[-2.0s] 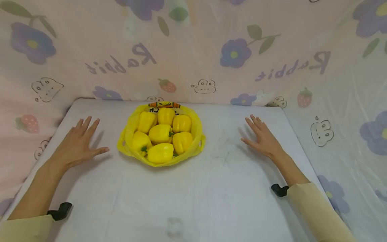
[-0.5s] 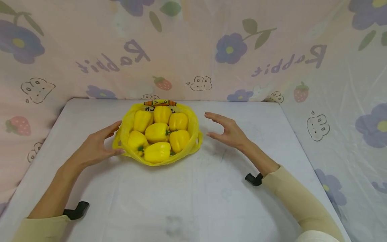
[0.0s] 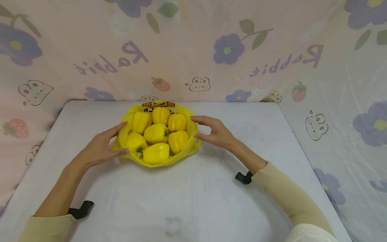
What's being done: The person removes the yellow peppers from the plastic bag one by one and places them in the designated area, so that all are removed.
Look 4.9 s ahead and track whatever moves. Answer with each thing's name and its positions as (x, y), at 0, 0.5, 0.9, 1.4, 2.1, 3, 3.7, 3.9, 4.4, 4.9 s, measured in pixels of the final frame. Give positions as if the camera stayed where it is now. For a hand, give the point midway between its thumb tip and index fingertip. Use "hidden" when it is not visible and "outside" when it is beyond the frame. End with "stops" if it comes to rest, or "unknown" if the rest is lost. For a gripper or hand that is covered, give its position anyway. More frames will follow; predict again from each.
yellow bell pepper: (178, 142) (178, 142) (178, 142) (178, 142) (178, 139) (187, 124) (200, 109) (203, 107) (209, 104) (215, 104)
right hand: (194, 129) (185, 133) (181, 137) (180, 140) (179, 140) (189, 123) (203, 107) (206, 105) (213, 102) (218, 101)

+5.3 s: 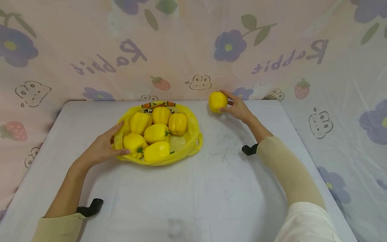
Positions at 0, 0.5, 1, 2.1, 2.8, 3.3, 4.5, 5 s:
right hand: (221, 99) (223, 101) (221, 101) (220, 96) (207, 101) (194, 108) (178, 120) (177, 122)

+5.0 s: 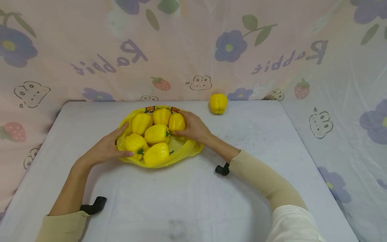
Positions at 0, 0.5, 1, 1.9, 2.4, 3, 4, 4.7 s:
yellow bell pepper: (177, 124) (179, 122) (179, 117) (197, 104) (209, 102) (222, 96) (235, 96) (236, 102)
right hand: (177, 122) (178, 121) (179, 114) (197, 103) (210, 100) (224, 94) (238, 93) (239, 98)

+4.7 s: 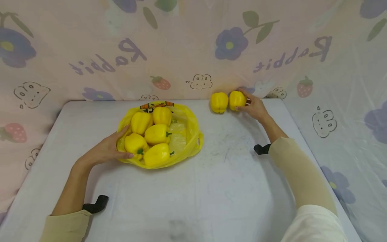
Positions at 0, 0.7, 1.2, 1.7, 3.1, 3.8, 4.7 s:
right hand: (240, 97) (239, 98) (239, 97) (233, 98) (189, 108) (173, 111) (163, 113)

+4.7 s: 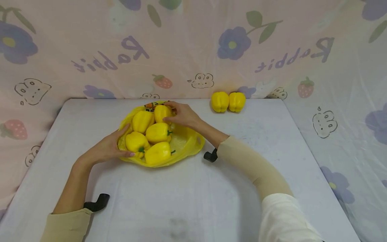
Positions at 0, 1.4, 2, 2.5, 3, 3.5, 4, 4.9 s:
yellow bell pepper: (163, 114) (165, 111) (174, 105) (188, 99) (201, 98) (218, 93) (232, 90) (251, 92)
right hand: (164, 112) (164, 108) (173, 101) (189, 96) (204, 95) (221, 91) (237, 87) (256, 89)

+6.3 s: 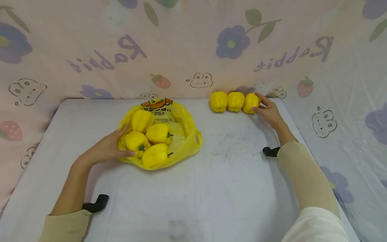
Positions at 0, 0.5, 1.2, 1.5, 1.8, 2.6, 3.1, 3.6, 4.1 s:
right hand: (257, 99) (258, 98) (257, 95) (248, 96) (238, 99) (206, 108) (189, 113) (174, 118) (161, 126)

